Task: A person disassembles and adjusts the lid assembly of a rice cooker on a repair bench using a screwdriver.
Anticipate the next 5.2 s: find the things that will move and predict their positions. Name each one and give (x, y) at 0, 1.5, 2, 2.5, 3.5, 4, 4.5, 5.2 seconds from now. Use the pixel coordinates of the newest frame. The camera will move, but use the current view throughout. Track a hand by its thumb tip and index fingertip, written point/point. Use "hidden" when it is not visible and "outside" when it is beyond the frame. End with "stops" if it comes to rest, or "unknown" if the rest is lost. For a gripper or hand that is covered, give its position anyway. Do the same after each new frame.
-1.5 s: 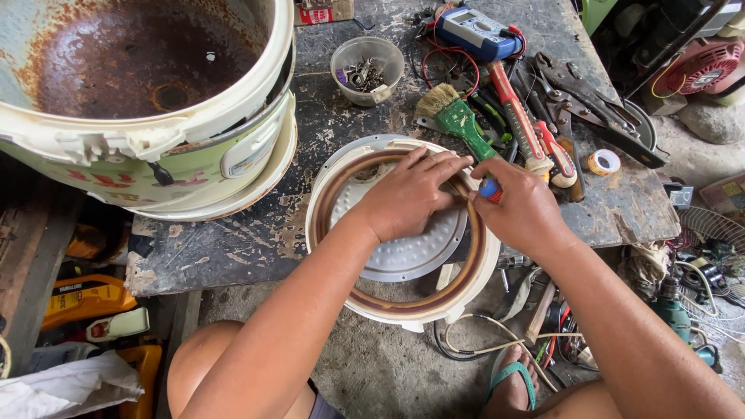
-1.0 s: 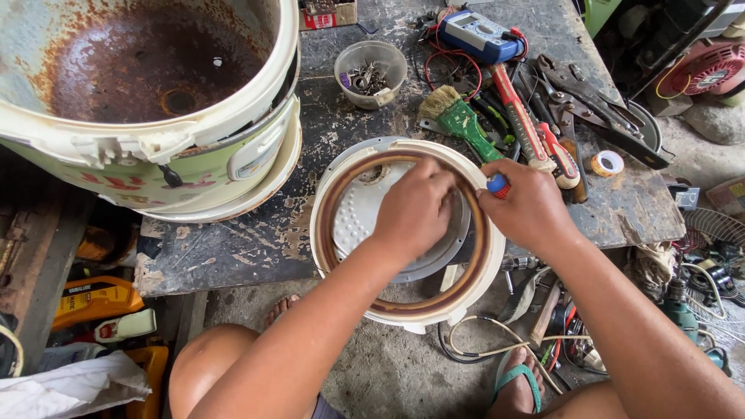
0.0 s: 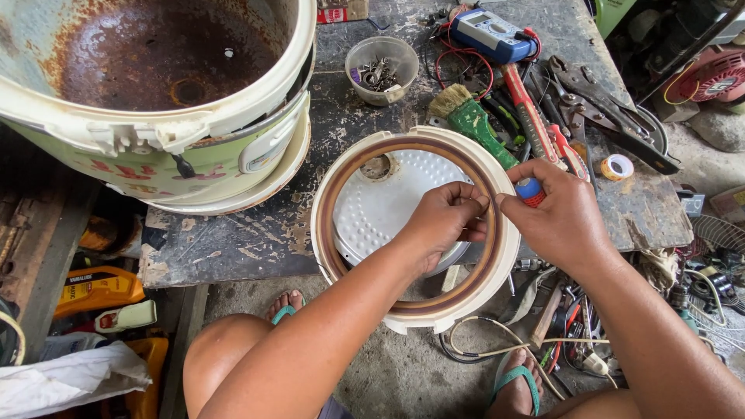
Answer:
cream plastic lid ring with brown gasket: (416, 228) (408, 205) (407, 204) (408, 204) (409, 205) (405, 223) (410, 223) (461, 163)
dimpled aluminium lid plate with wires: (402, 207) (403, 203) (403, 203) (404, 201) (405, 203) (402, 219) (405, 219) (451, 160)
blue and red handled screwdriver: (530, 191) (501, 166) (498, 168) (500, 168) (490, 179) (487, 200) (493, 199) (533, 161)
left hand: (487, 202)/(486, 203) (322, 207)/(310, 216) (318, 211)/(312, 209) (324, 208)/(310, 192) (332, 203)/(312, 208) (323, 247)/(300, 275) (377, 286)/(361, 280) (378, 293)/(379, 221)
right hand: (506, 203)/(510, 186) (487, 176)/(491, 163) (486, 176)/(486, 162) (486, 175)/(489, 162) (468, 189)/(488, 158) (473, 209)/(485, 176) (469, 207)/(490, 182) (499, 163)/(505, 155)

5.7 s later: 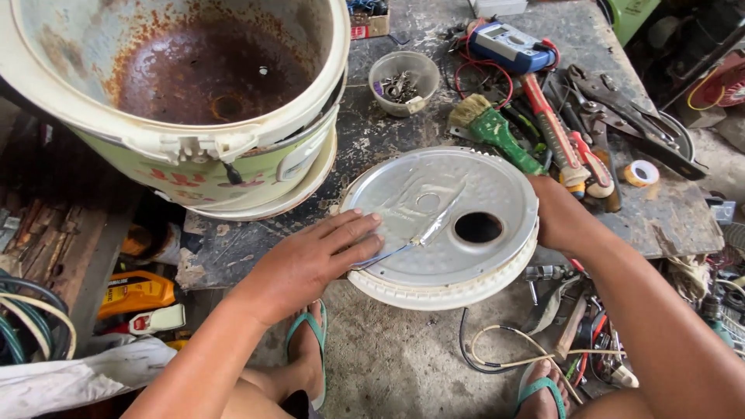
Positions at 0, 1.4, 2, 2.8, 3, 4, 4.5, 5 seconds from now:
cream plastic lid ring with brown gasket: (440, 235) (426, 224) stops
blue and red handled screwdriver: hidden (533, 275) (514, 308) (543, 281) (562, 254) (561, 241) (557, 227) (571, 221)
left hand: (316, 259)/(379, 244) (337, 265)/(380, 246) (387, 291)/(416, 274) (371, 232)/(373, 208) (349, 216)/(349, 191) (346, 245)/(336, 232) (364, 271)/(353, 260) (353, 260)/(346, 257)
right hand: (512, 221)/(498, 212) (508, 275)/(505, 235) (498, 292)/(487, 273) (520, 269)/(519, 238) (527, 251)/(529, 227) (526, 239)/(525, 221) (521, 224)/(523, 210) (532, 214)/(535, 204)

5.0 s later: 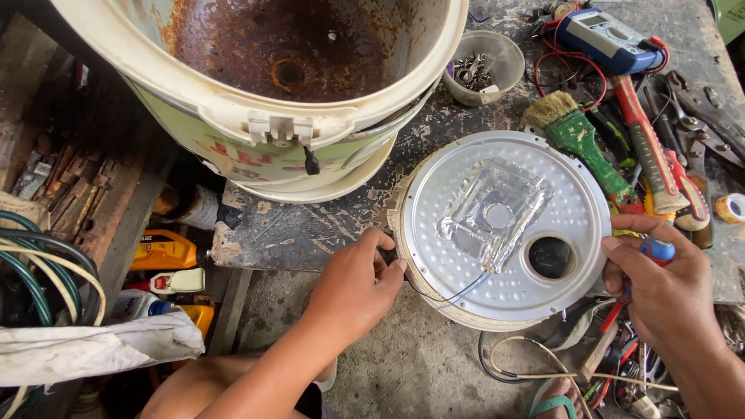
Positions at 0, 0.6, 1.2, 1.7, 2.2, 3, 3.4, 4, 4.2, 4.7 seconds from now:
dimpled aluminium lid plate with wires: (506, 226) (510, 215) (565, 145) (571, 170) (558, 202) (479, 233) stops
blue and red handled screwdriver: (655, 253) (669, 253) outside outside (713, 253) (602, 333) (600, 330) (602, 329) stops
left hand: (404, 262)/(393, 255) (405, 233)/(408, 227) (438, 189)/(423, 185) (440, 169)/(440, 156) (446, 229)/(435, 203) (387, 211)/(390, 193) (397, 209)/(399, 193) (393, 220)/(400, 194) (394, 217)/(399, 195) (394, 227)/(398, 199)
right hand: (607, 237)/(612, 226) (618, 232)/(618, 221) (713, 149)/(734, 107) (714, 187)/(728, 150) (660, 227)/(686, 199) (563, 322)/(574, 274) (563, 318)/(572, 266) (563, 318)/(577, 268) stops

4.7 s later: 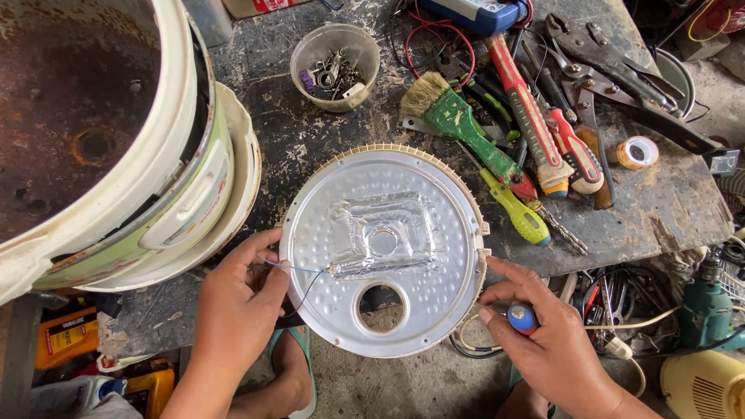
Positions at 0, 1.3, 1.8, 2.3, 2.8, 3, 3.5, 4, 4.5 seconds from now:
dimpled aluminium lid plate with wires: (381, 253) (388, 254) (393, 252) (399, 238) (423, 250) (422, 249) (413, 242) stops
blue and red handled screwdriver: (523, 319) (526, 295) (527, 285) (551, 265) (576, 259) (576, 257) (570, 251) (554, 251) (557, 258)
left hand: (283, 270)/(286, 235) (291, 257)/(293, 233) (292, 258)/(292, 241) (293, 253)/(288, 235) (286, 258)/(296, 242) (283, 263)/(299, 255) (273, 260)/(292, 252) (288, 265)/(293, 246) (282, 267)/(294, 245)
right hand: (484, 315)/(487, 260) (484, 289)/(490, 252) (486, 281)/(495, 243) (508, 250)/(507, 233) (527, 251)/(530, 233) (526, 250)/(532, 231) (522, 243)/(523, 224) (506, 243)/(508, 220) (505, 244)/(514, 223)

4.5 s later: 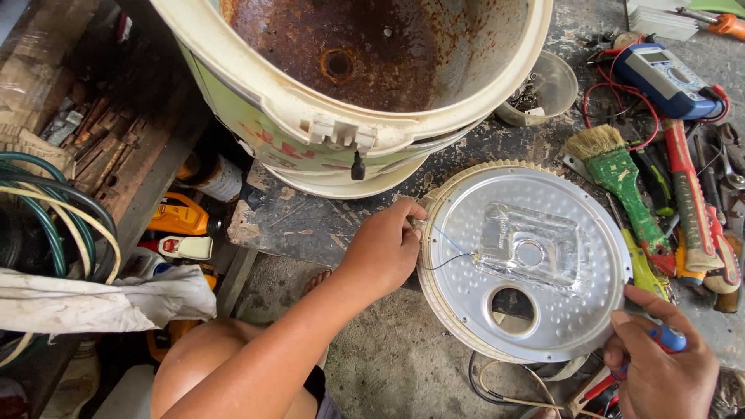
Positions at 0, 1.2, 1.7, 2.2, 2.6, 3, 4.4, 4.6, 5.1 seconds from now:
blue and red handled screwdriver: (666, 339) (660, 337) (654, 331) (641, 329) (642, 330) (637, 339) (633, 338) stops
left hand: (411, 235)/(425, 221) (434, 236)/(429, 223) (434, 237)/(429, 223) (433, 235)/(431, 225) (433, 233)/(430, 223) (433, 235)/(441, 205) (440, 243)/(431, 213) stops
right hand: (614, 305)/(628, 291) (611, 305)/(623, 291) (608, 310)/(620, 289) (600, 316)/(611, 294) (599, 314)/(607, 290) (595, 323)/(606, 293) (591, 329)/(602, 299) stops

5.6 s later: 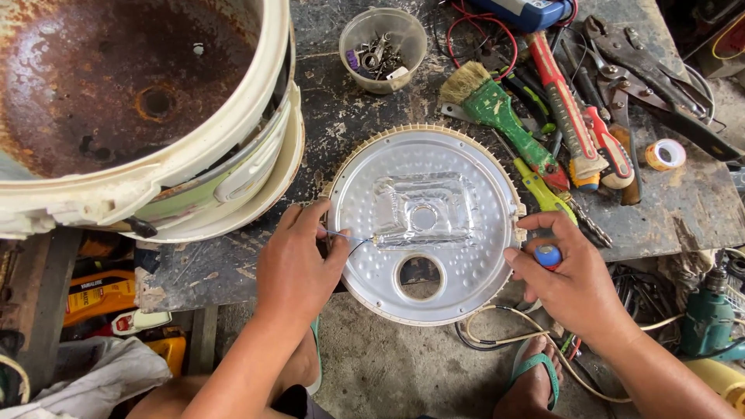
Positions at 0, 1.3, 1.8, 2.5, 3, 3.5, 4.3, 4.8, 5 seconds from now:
blue and red handled screwdriver: (547, 257) (556, 254) (554, 259) (552, 264) (552, 262) (551, 260) (535, 303) (515, 333) (557, 294)
left hand: (344, 234)/(331, 204) (386, 265)/(363, 195) (410, 270)/(382, 204) (406, 274)/(380, 203) (409, 243)/(377, 183) (410, 245)/(376, 181) (350, 304)/(373, 229) (387, 317)/(414, 284) (404, 318)/(393, 250)
right hand: (510, 254)/(519, 231) (514, 251)/(528, 234) (514, 254)/(529, 236) (509, 257)/(528, 237) (512, 256)/(526, 238) (512, 256)/(524, 235) (515, 284)/(506, 257) (523, 299)/(483, 286) (522, 278)/(515, 251)

